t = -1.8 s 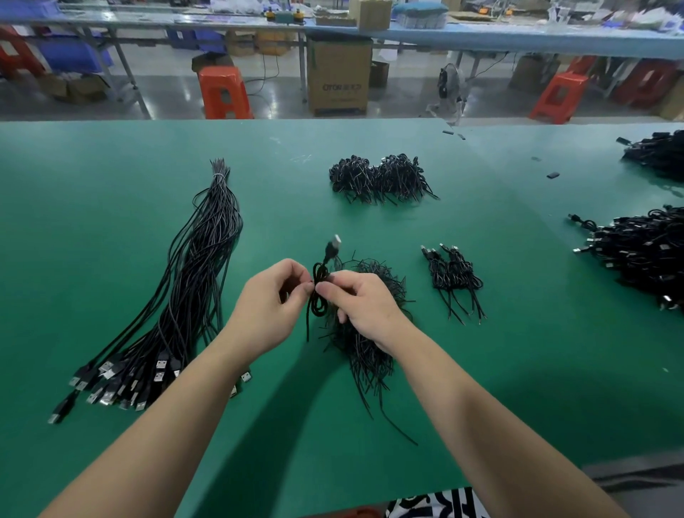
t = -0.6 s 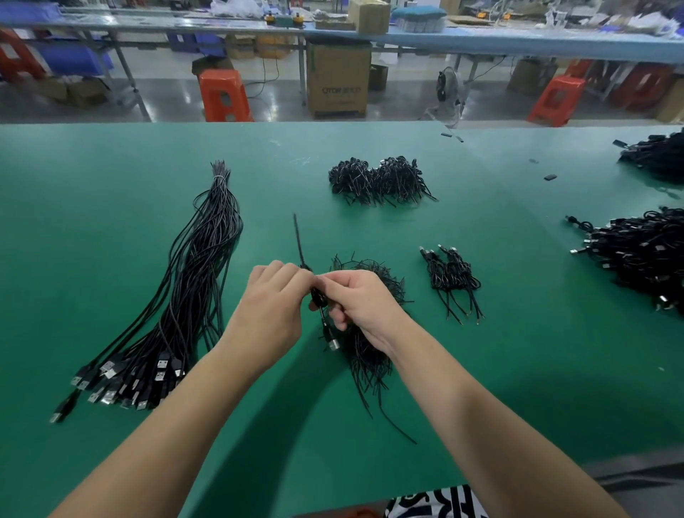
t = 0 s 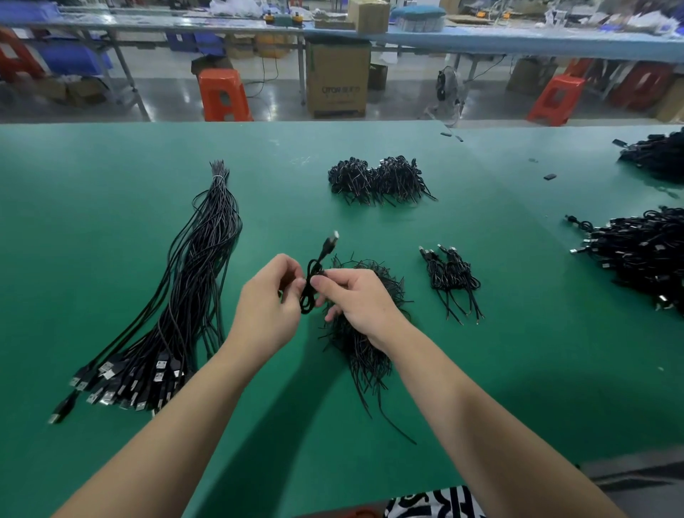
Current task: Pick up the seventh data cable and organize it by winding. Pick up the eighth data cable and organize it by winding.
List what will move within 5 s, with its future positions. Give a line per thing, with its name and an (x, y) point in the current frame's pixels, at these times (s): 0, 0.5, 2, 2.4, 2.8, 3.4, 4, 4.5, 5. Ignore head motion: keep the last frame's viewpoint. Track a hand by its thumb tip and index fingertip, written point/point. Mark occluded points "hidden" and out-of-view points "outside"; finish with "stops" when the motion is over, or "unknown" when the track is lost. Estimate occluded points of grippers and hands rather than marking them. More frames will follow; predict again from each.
black USB data cable: (313, 282) (325, 292) (386, 274) (430, 278) (427, 280) (438, 276) (429, 276) stops
left hand: (294, 279)/(297, 284) (300, 287)/(309, 289) (270, 303)/(260, 290) (259, 323)/(253, 311) (260, 325)/(254, 310) (260, 320)/(254, 307) (233, 302)/(246, 302) (207, 297)/(224, 292) (213, 316)/(225, 291)
right hand: (311, 277)/(308, 285) (318, 276)/(312, 296) (380, 276)/(380, 271) (422, 270)/(430, 271) (420, 272)/(433, 278) (434, 268)/(450, 273) (259, 335)/(266, 326) (214, 386)/(253, 353) (249, 355)/(252, 361)

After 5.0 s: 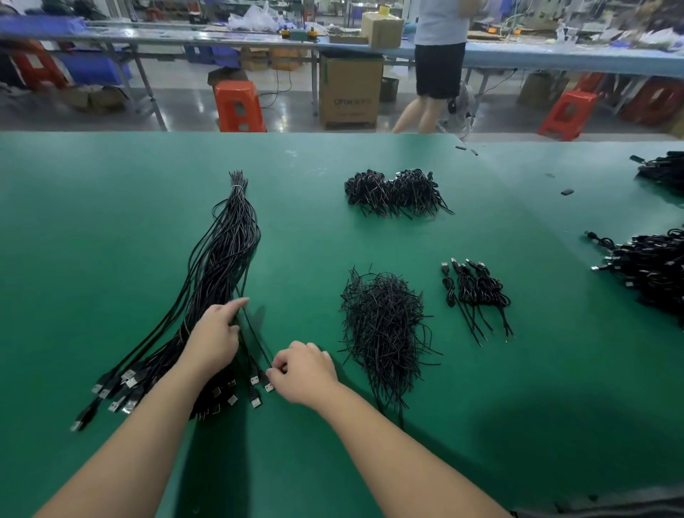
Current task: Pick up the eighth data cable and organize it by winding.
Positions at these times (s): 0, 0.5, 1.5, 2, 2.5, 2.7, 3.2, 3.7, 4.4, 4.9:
black USB data cable: (251, 326) (267, 318) (274, 315) (333, 367) (342, 370) (342, 371) (343, 384) (345, 410) (330, 417) (319, 383)
left hand: (233, 326)/(245, 301) (264, 322)/(264, 317) (276, 320)/(265, 342) (322, 318)/(306, 289) (346, 270)/(347, 295) (334, 255)/(345, 262) (308, 257)/(341, 255) (305, 247)/(348, 253) (282, 255)/(328, 262) (311, 332)/(307, 367)
right hand: (269, 367)/(271, 373) (305, 349)/(302, 365) (415, 182)/(396, 192) (364, 234)/(354, 244) (340, 243)/(330, 255) (357, 224)/(341, 242) (325, 277)/(327, 301) (318, 316)/(334, 342) (304, 333)/(320, 354) (310, 312)/(322, 329)

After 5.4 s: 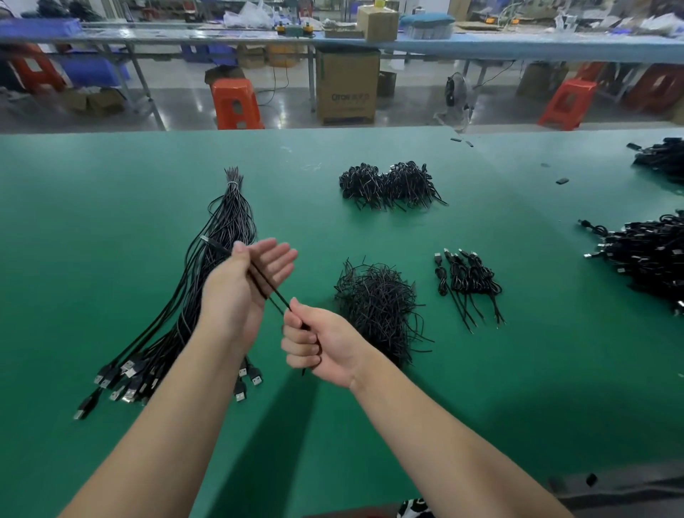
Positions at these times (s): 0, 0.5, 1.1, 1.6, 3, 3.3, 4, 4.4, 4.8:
black USB data cable: (278, 299) (294, 321) (272, 287) (295, 291) (299, 297) (307, 299) (318, 284) stops
left hand: (241, 244)/(278, 245) (297, 318)/(291, 355) (246, 229)/(268, 231) (298, 296)/(296, 323) (307, 262)/(315, 288) (322, 270)/(336, 299) (314, 272)/(310, 300) (333, 277)/(318, 289) (328, 279)/(324, 290)
right hand: (290, 299)/(296, 322) (301, 298)/(305, 318) (294, 295)/(296, 319) (319, 275)/(321, 295) (297, 325)/(307, 304) (298, 323)/(321, 307) (324, 296)/(325, 287) (327, 297)/(326, 294) (324, 295)/(317, 297)

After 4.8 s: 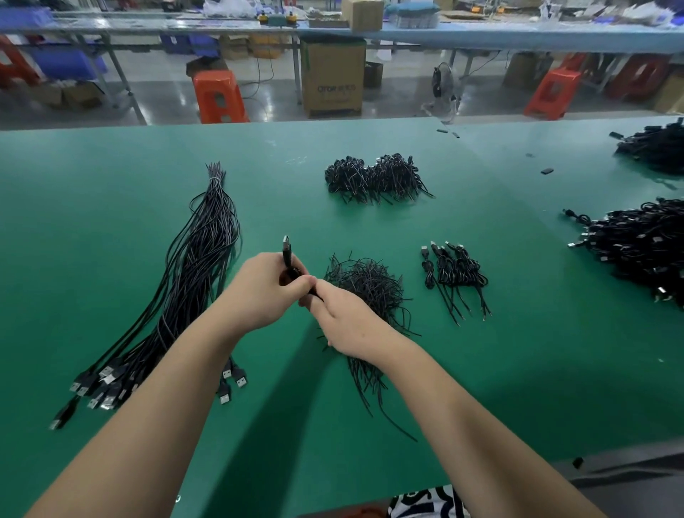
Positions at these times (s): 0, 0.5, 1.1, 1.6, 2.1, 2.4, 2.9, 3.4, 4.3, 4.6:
black USB data cable: (305, 284) (342, 273) (355, 275) (350, 276) (310, 295) (314, 292) (314, 290) (318, 288) (310, 293) (304, 310)
black twist tie: hidden hidden hidden (303, 353) (290, 303) (309, 299) (305, 297) (318, 297) (313, 281) (307, 299)
left hand: (310, 277)/(305, 288) (313, 307)/(314, 309) (324, 342)/(321, 348) (276, 353)/(283, 346) (294, 301)/(298, 309) (303, 307)/(306, 312) (296, 303)/(297, 309) (303, 307)/(303, 306) (300, 280)/(308, 281) (303, 297)/(308, 301)
right hand: (306, 293)/(300, 295) (340, 273)/(340, 291) (356, 275)/(358, 299) (350, 277)/(352, 297) (312, 297)/(311, 313) (317, 292)/(317, 314) (315, 292)/(323, 311) (323, 291)/(334, 309) (307, 295)/(318, 315) (310, 308)/(323, 320)

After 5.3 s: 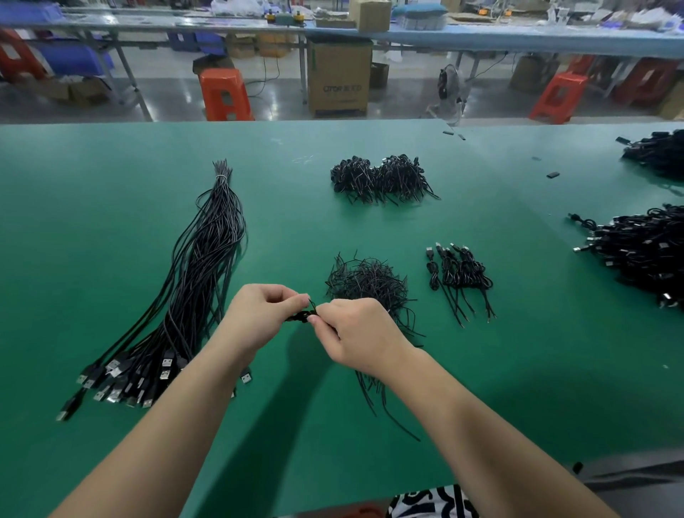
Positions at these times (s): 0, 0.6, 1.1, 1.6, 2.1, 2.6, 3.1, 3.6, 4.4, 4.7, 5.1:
black USB data cable: (307, 315) (307, 317) (306, 319) (298, 285) (316, 295) (312, 292) (329, 310) (315, 288) (313, 294) (313, 304) (315, 306)
black twist tie: (312, 305) (309, 316) (306, 317) (295, 288) (310, 293) (298, 287) (318, 299) (308, 290) (302, 289) (310, 297) (313, 296)
left hand: (308, 297)/(305, 309) (308, 311)/(308, 318) (303, 317)/(300, 322) (289, 289)/(288, 294) (302, 289)/(298, 295) (295, 291)/(294, 300) (303, 299)/(308, 302) (301, 291)/(301, 298) (299, 289)/(301, 295) (285, 298)/(299, 299) (295, 295)/(302, 296)
right hand: (317, 315)/(335, 328) (313, 319)/(330, 330) (308, 322)/(322, 324) (312, 297)/(307, 273) (310, 287)/(309, 301) (306, 307)/(302, 290) (315, 289)/(315, 290) (314, 286)/(312, 289) (311, 295)/(306, 287) (310, 287)/(298, 307) (314, 287)/(298, 313)

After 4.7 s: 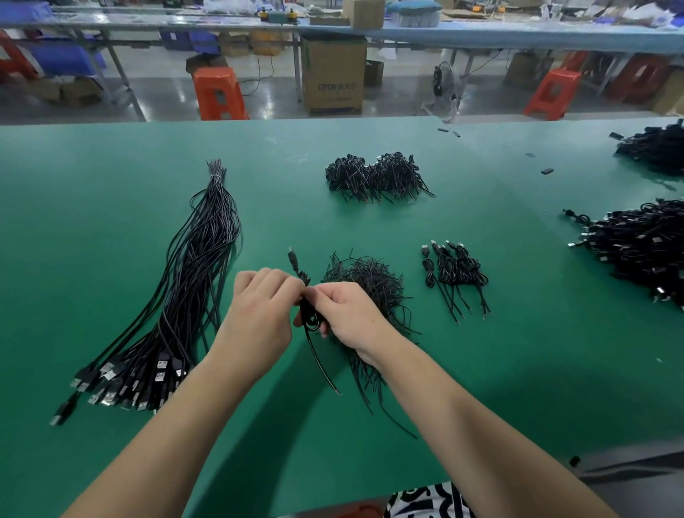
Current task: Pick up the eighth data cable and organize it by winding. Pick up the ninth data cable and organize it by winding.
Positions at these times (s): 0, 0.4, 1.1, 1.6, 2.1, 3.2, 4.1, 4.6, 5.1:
black USB data cable: (308, 303) (310, 305) (320, 304) (374, 274) (443, 257) (440, 265) stops
black twist tie: (305, 296) (308, 295) (319, 304) hidden hidden hidden hidden hidden hidden
left hand: (280, 298)/(293, 298) (289, 295)/(297, 295) (310, 301)/(290, 280) (263, 299)/(250, 284) (249, 319)/(240, 305) (248, 318)/(239, 304) (224, 324)/(233, 299) (250, 323)/(245, 306) (261, 323)/(241, 311)
right hand: (305, 286)/(292, 307) (308, 286)/(293, 313) (317, 300)/(301, 300) (370, 278)/(374, 279) (435, 256)/(452, 263) (376, 227)/(386, 239) (224, 371)/(260, 344) (257, 346)/(263, 352) (260, 354)/(271, 322)

